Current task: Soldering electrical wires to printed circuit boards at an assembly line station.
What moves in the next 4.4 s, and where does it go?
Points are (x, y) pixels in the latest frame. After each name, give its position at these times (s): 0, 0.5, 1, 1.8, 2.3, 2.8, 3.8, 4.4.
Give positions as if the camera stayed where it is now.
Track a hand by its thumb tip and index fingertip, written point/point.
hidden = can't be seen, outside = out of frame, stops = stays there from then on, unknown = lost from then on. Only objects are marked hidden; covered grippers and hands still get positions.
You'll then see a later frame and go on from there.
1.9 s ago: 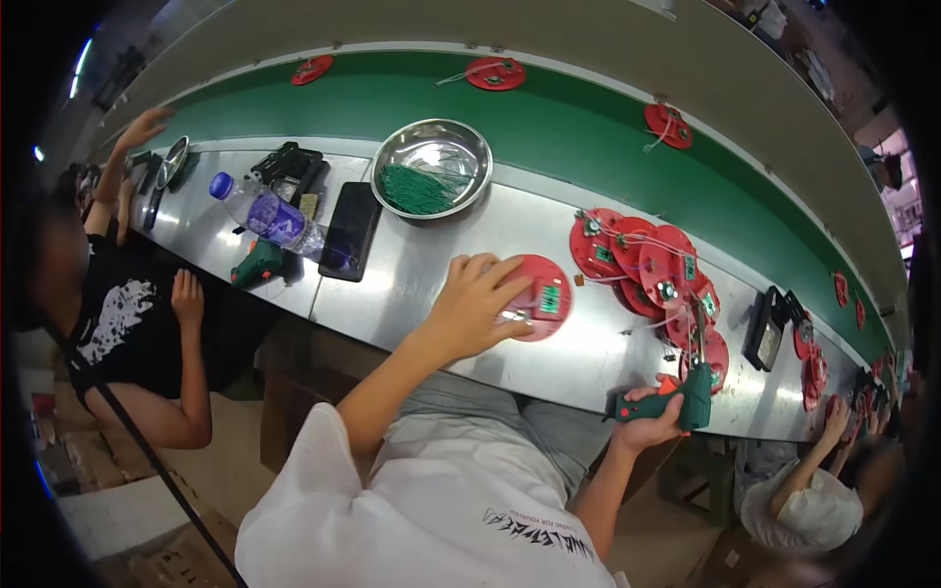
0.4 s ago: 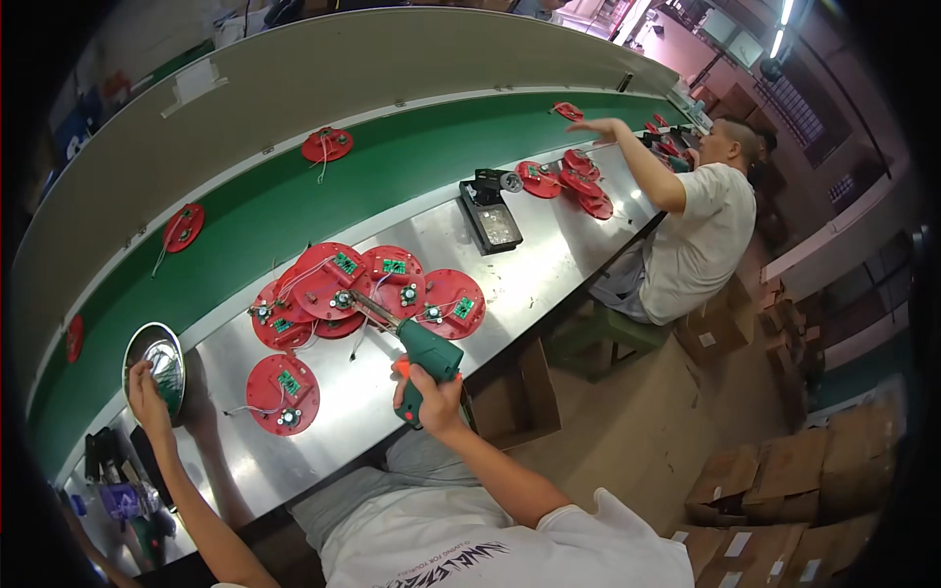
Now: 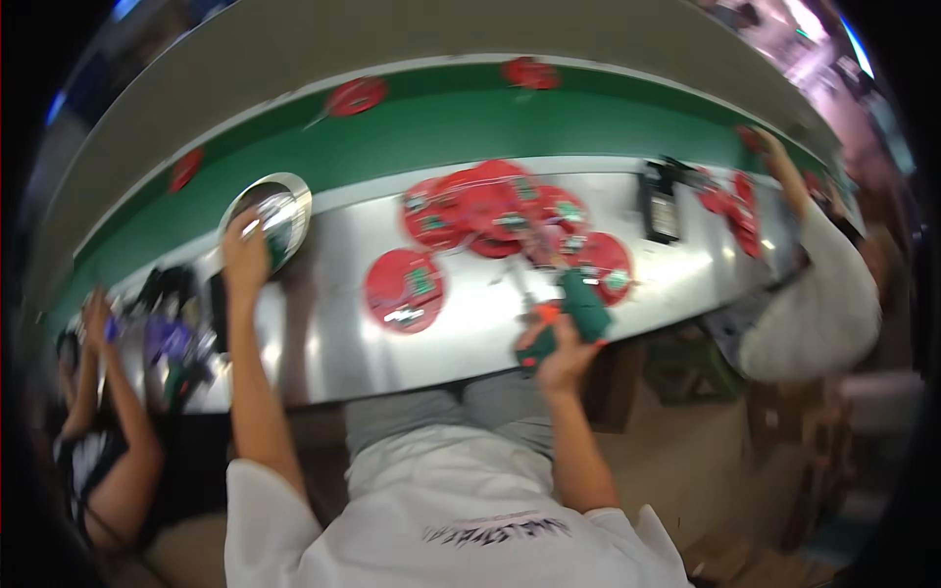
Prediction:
green soldering gun: (579, 306) (569, 302) (547, 334) (528, 322) (534, 318) (531, 319) (617, 309) (643, 317)
thin green wire: hidden (243, 217) (398, 294) (406, 290) (406, 291) (407, 290) hidden hidden
left hand: (258, 220)/(257, 214) (248, 209)/(250, 208) (395, 309)/(399, 304) (404, 303)/(399, 304) (404, 303)/(400, 307) (403, 303)/(400, 298) (409, 300)/(406, 258) (405, 297)/(402, 220)
right hand: (561, 314)/(548, 307) (555, 318)/(545, 296) (525, 352)/(521, 324) (516, 347)/(504, 324) (520, 342)/(510, 312) (516, 343)/(507, 324) (602, 324)/(589, 298) (635, 325)/(609, 304)

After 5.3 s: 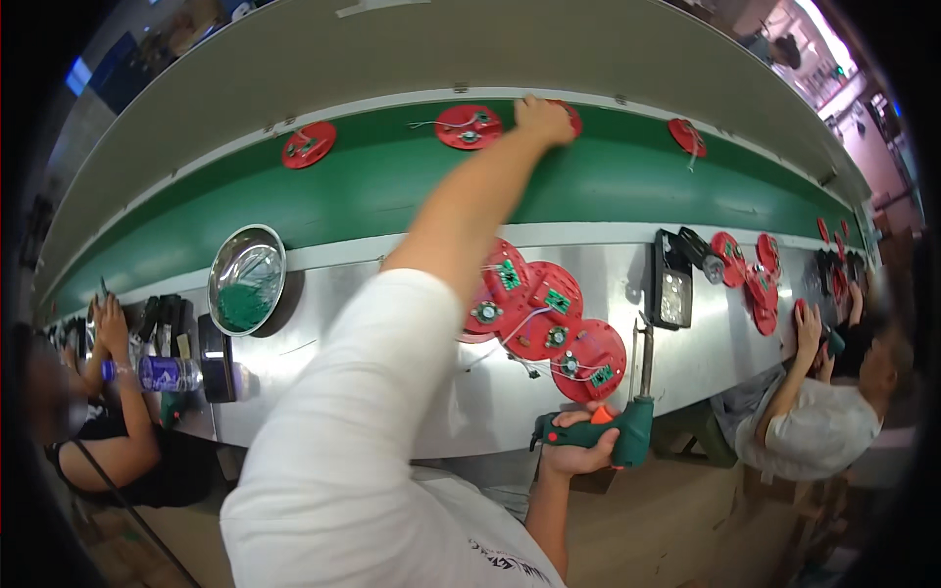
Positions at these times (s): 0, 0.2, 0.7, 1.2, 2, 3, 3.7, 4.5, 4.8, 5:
green soldering gun: (631, 431) (630, 424) (630, 426) (628, 424) (633, 418) (629, 411) (640, 428) (636, 412) (644, 416) (646, 416)
red disc with circuit board: (556, 122) (542, 117) (589, 156) (589, 156) (541, 165) (383, 360) stops
red disc with circuit board: (468, 126) (468, 126) (480, 122) (598, 144) (610, 167) (340, 363) (339, 366) (337, 370) (319, 397) (316, 423)
red disc with circuit board: (309, 144) (309, 144) (309, 144) (309, 144) (309, 144) (413, 122) (608, 268) (611, 278) stops
left hand: (549, 121)/(534, 106) (561, 127)/(544, 108) (523, 126)/(510, 102) (617, 162)/(590, 127) (611, 154)/(601, 97) (413, 129)/(434, 108) (611, 273)/(631, 236) (368, 395)/(329, 342) (355, 425)/(310, 360) (353, 458)/(317, 395)
right hand: (617, 429)/(602, 401) (619, 427)/(602, 399) (617, 426)/(604, 399) (615, 423)/(601, 401) (620, 416)/(605, 393) (614, 410)/(604, 390) (629, 422)/(615, 394) (623, 409)/(601, 382) (632, 412)/(607, 387) (636, 411)/(611, 386)

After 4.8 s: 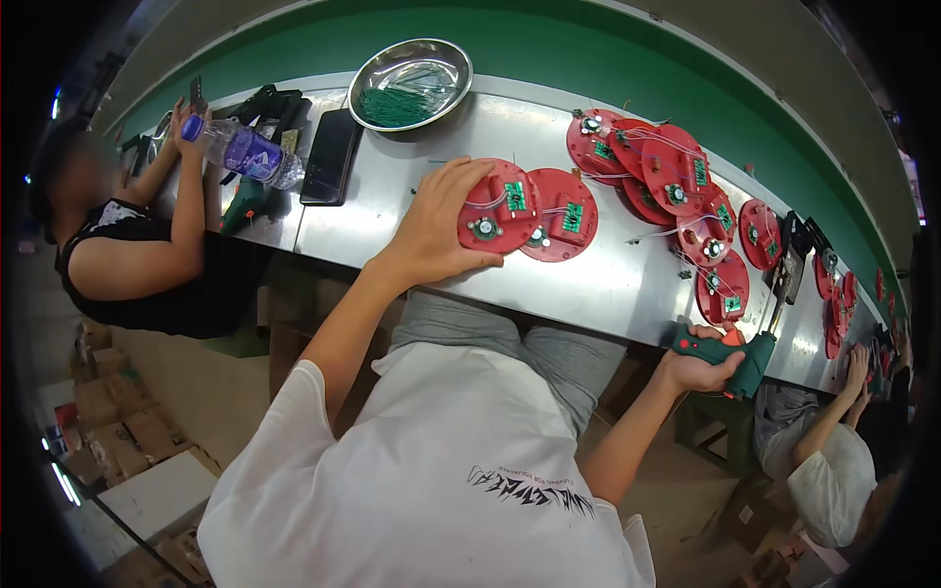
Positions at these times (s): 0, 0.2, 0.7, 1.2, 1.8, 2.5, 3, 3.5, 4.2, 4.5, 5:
green soldering gun: (750, 365) (753, 364) (754, 358) (754, 355) (732, 350) (648, 313) (652, 303) (669, 317) (682, 322) (678, 317) (642, 348)
red disc with circuit board: (491, 207) (492, 230) (506, 226) stops
thin green wire: hidden hidden hidden hidden (465, 80) (565, 193) (564, 195) (564, 192) hidden hidden hidden
thin green wire: hidden hidden hidden hidden hidden hidden hidden hidden (430, 85) (415, 64) (486, 205)
left hand: (499, 261)/(493, 167) (489, 293)/(500, 199) (488, 238)/(492, 167) (422, 98)/(420, 93) (459, 89)/(463, 84) (554, 200)/(552, 192) (554, 200)/(552, 193) (554, 198)/(553, 191) (431, 88)/(430, 83) (414, 67)/(411, 64) (460, 209)/(478, 199)
right hand: (743, 356)/(728, 325) (747, 356)/(731, 326) (747, 352)/(732, 320) (747, 350)/(731, 317) (718, 348)/(716, 314) (619, 321)/(622, 304) (626, 317)/(631, 288) (642, 326)/(652, 290) (658, 330)/(661, 299) (653, 327)/(655, 296) (610, 358)/(618, 317)

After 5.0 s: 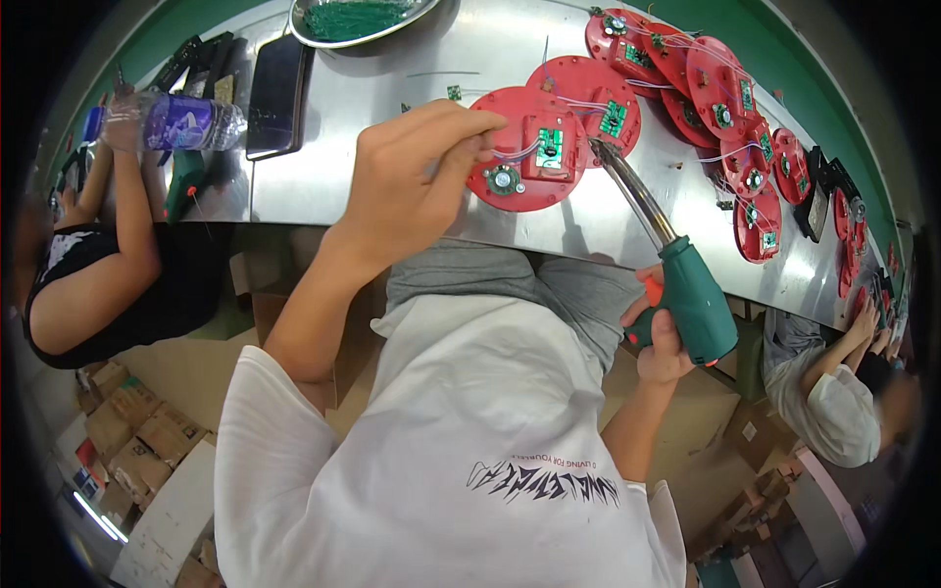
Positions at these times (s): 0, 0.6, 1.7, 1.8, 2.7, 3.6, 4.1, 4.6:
green soldering gun: (695, 300) (679, 302) (700, 299) (700, 300) (711, 294) (768, 267) stops
red disc with circuit board: (585, 110) (585, 110) (585, 110) (585, 110) (585, 110) (585, 110) (563, 140) (551, 133)
red disc with circuit board: (525, 148) (525, 148) (525, 148) (525, 148) (525, 148) outside (778, 14) (778, 14)
thin green wire: (503, 126) (528, 155) (528, 155) (529, 154) (524, 153) hidden hidden hidden
left hand: (467, 135)/(492, 119) (515, 167)/(511, 163) (519, 169)/(513, 164) (519, 170)/(512, 164) (512, 169)/(508, 160) outside (569, 182)/(597, 126) outside
right hand: (663, 313)/(665, 260) (641, 322)/(650, 266) (662, 319)/(665, 268) (664, 318)/(666, 268) (678, 309)/(681, 260) (758, 265)/(751, 236) stops

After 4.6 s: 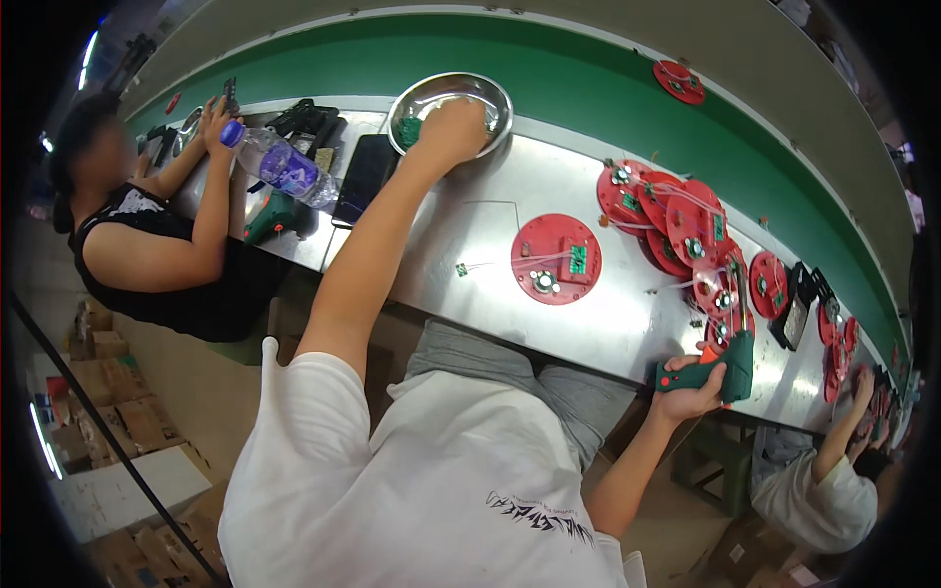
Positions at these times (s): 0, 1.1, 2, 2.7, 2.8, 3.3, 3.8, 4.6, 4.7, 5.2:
green soldering gun: (735, 366) (654, 362) (677, 358) (729, 360) (737, 380) (740, 383) (743, 378) stops
red disc with circuit board: (556, 259) (556, 259) (556, 259) (566, 265) (578, 254) (665, 123) stops
red disc with circuit board: (695, 225) (695, 225) (695, 225) (695, 225) (695, 225) (690, 221) (567, 277) (555, 269) stops
right hand: (726, 366)/(716, 342) (628, 376)/(630, 353) (649, 368)/(653, 337) (711, 363)/(712, 335) (727, 381)/(719, 352) (731, 380)/(719, 351) (734, 380)/(723, 353) (729, 375)/(719, 351) stops

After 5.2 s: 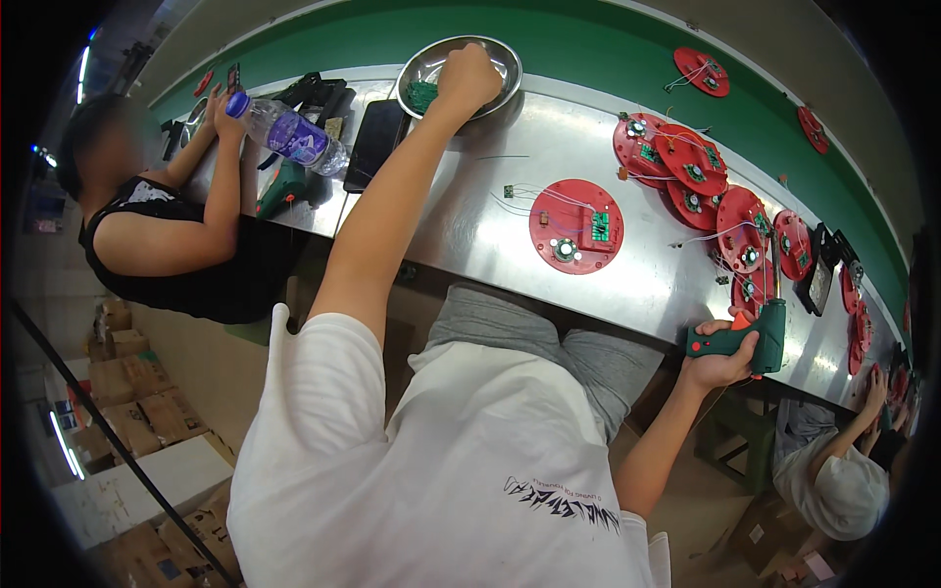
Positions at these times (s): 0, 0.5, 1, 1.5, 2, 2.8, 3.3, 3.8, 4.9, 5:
green soldering gun: (767, 337) (769, 334) (726, 344) (688, 328) (698, 317) (702, 329) (692, 328) (719, 323) (778, 360) (778, 362)
thin green wire: hidden hidden (590, 193) (584, 226) (584, 225) (584, 223) (587, 226) (587, 225) hidden hidden
left hand: (490, 72)/(482, 70) (482, 63)/(474, 65) (575, 198)/(582, 190) (574, 235)/(577, 226) (574, 233)/(576, 226) (570, 232)/(577, 222) (574, 240)/(582, 229) (575, 243)/(582, 230) (764, 187)/(756, 153) (765, 212)/(759, 178)
right hand: (757, 334)/(744, 309) (757, 332)/(746, 308) (699, 352)/(709, 311) (659, 344)/(660, 318) (671, 337)/(672, 302) (671, 345)/(680, 306) (663, 344)/(666, 315) (694, 340)/(696, 299) (772, 356)/(759, 322) (773, 356)/(759, 321)

